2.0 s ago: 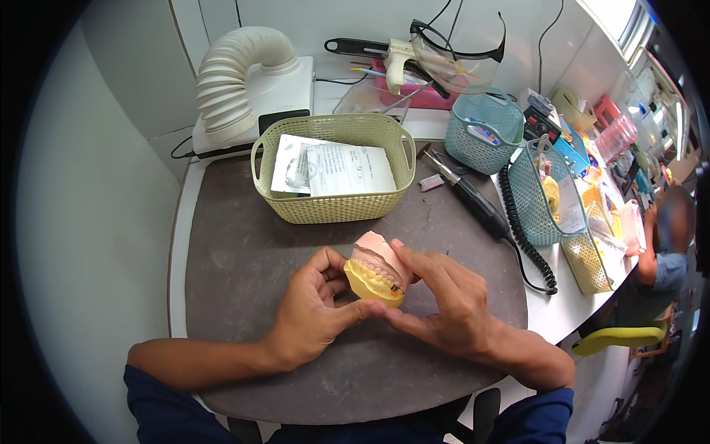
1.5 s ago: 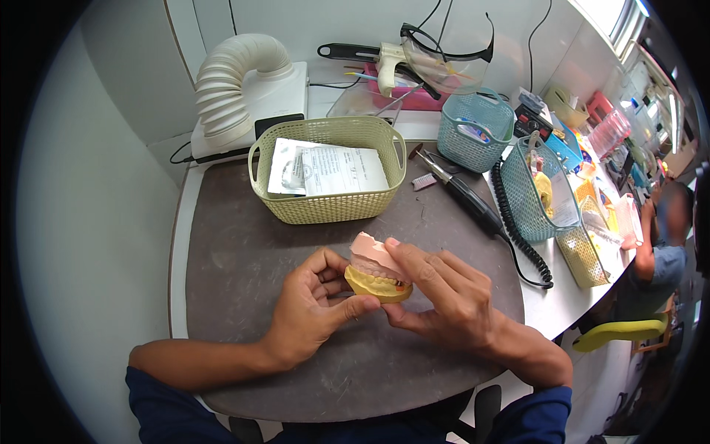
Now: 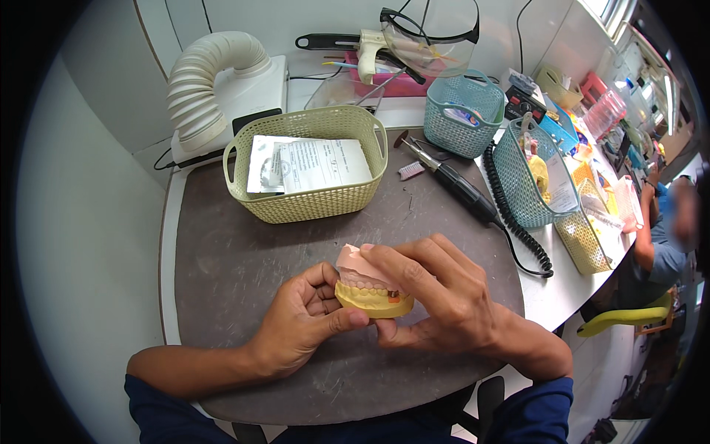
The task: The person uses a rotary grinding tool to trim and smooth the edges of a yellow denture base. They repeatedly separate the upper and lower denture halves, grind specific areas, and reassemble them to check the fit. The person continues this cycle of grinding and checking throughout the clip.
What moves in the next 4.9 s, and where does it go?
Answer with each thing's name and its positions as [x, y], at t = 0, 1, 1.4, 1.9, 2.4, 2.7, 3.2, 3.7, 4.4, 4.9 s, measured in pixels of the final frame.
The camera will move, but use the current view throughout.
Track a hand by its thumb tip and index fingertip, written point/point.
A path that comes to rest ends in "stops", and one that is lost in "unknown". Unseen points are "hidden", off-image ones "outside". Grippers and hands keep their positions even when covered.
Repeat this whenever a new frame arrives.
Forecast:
yellow dental cast: [372, 301] [477, 203] [481, 191] [473, 211] [375, 298] [366, 305] [362, 303] [362, 298] [354, 286] [349, 300]
pink dental cast: [362, 268] [446, 213] [457, 209] [432, 220] [372, 264] [359, 272] [354, 271] [369, 237] [378, 235] [378, 235]
rotary grinder with brown disc: [453, 183] [453, 183] [453, 183] [453, 183] [453, 183] [453, 183] [453, 183] [453, 183] [448, 175] [446, 266]
left hand: [365, 313]/[356, 287] [369, 310]/[354, 269] [367, 312]/[356, 272] [366, 310]/[361, 279] [379, 331]/[385, 301] [375, 330]/[381, 302] [368, 321]/[378, 297] [372, 312]/[379, 281] [363, 303]/[368, 262] [366, 320]/[359, 278]
right hand: [389, 311]/[371, 249] [495, 197]/[423, 197] [501, 195]/[421, 198] [497, 209]/[430, 196] [386, 310]/[385, 240] [385, 315]/[370, 254] [382, 314]/[365, 255] [404, 251]/[387, 221] [451, 183]/[448, 157] [401, 304]/[444, 263]

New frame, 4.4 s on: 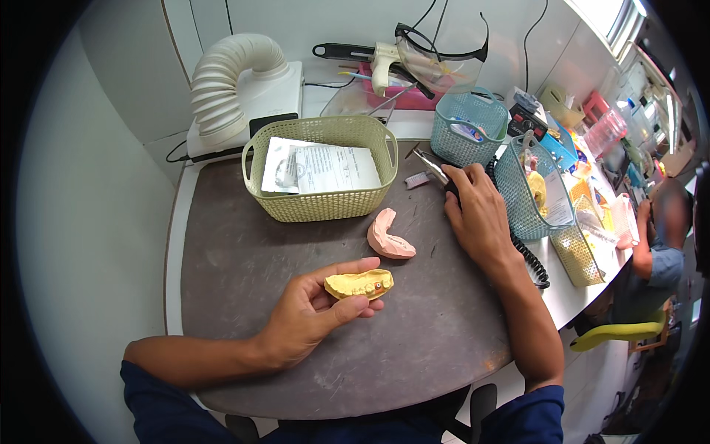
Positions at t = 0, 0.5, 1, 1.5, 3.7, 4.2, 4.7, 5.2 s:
yellow dental cast: [359, 285] [355, 296] stops
rotary grinder with brown disc: [451, 186] [446, 269] [432, 295] [427, 299] [425, 303] [424, 303] [424, 302] [426, 297]
left hand: [368, 301]/[373, 263] [370, 315]/[366, 276] [376, 329]/[381, 282] [376, 328]/[380, 285] stops
right hand: [454, 194]/[453, 170] [403, 304]/[445, 267] [394, 321]/[443, 290] stops

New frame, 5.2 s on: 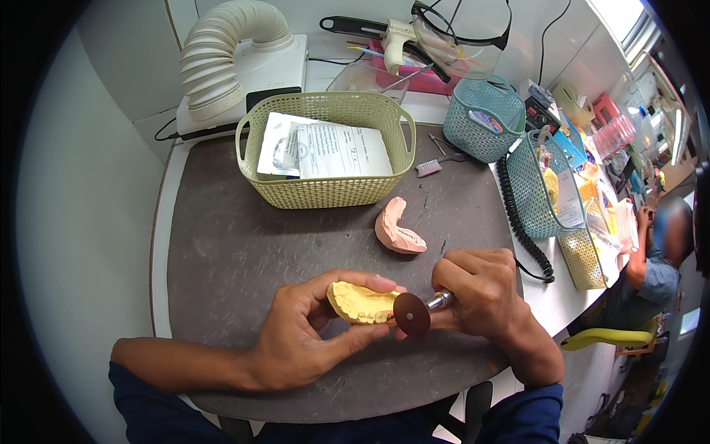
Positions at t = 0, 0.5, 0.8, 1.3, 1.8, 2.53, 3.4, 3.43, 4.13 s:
rotary grinder with brown disc: [440, 300] [452, 288] stops
left hand: [386, 335]/[391, 288] [377, 328]/[385, 271] [377, 339]/[383, 281] stops
right hand: [402, 322]/[454, 292] [411, 301]/[458, 282] stops

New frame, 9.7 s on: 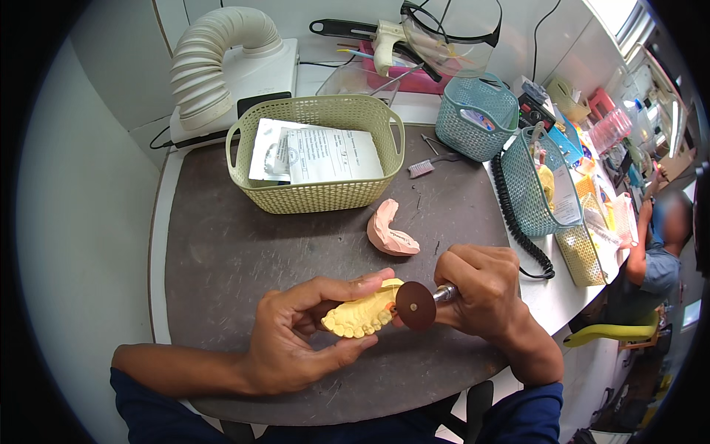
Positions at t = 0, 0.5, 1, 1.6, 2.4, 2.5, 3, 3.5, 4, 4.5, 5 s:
yellow dental cast: [362, 311] [362, 311] [362, 311] [361, 310] [362, 311] [362, 311] [363, 309] [362, 311] [365, 300] stops
left hand: [372, 347]/[376, 292] [369, 345]/[377, 286] [371, 344]/[378, 287] [371, 342]/[378, 285] [372, 345]/[376, 292] [372, 345]/[376, 293] [372, 344]/[377, 286] [372, 346]/[379, 286] [373, 331]/[380, 278] [358, 303]/[370, 250] [360, 311]/[374, 258]
right hand: [402, 309]/[453, 286] [401, 309]/[453, 286] [402, 308]/[454, 286] [402, 307]/[453, 285] [401, 310]/[453, 287] [402, 309]/[454, 287] [404, 307]/[455, 284] [402, 310]/[455, 288] [405, 308]/[455, 284] [405, 318]/[456, 291] [397, 323]/[453, 293]

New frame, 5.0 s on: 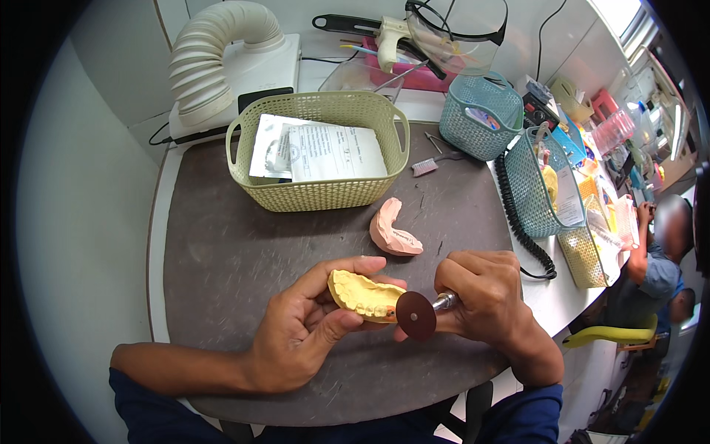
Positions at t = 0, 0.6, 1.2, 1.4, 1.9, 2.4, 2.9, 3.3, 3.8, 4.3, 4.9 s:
right hand: [399, 324]/[456, 294] [399, 325]/[458, 294] [399, 324]/[456, 295] [400, 324]/[456, 294] [402, 321]/[456, 293] [402, 319]/[457, 291] [401, 319]/[455, 293] [406, 310]/[454, 286] stops

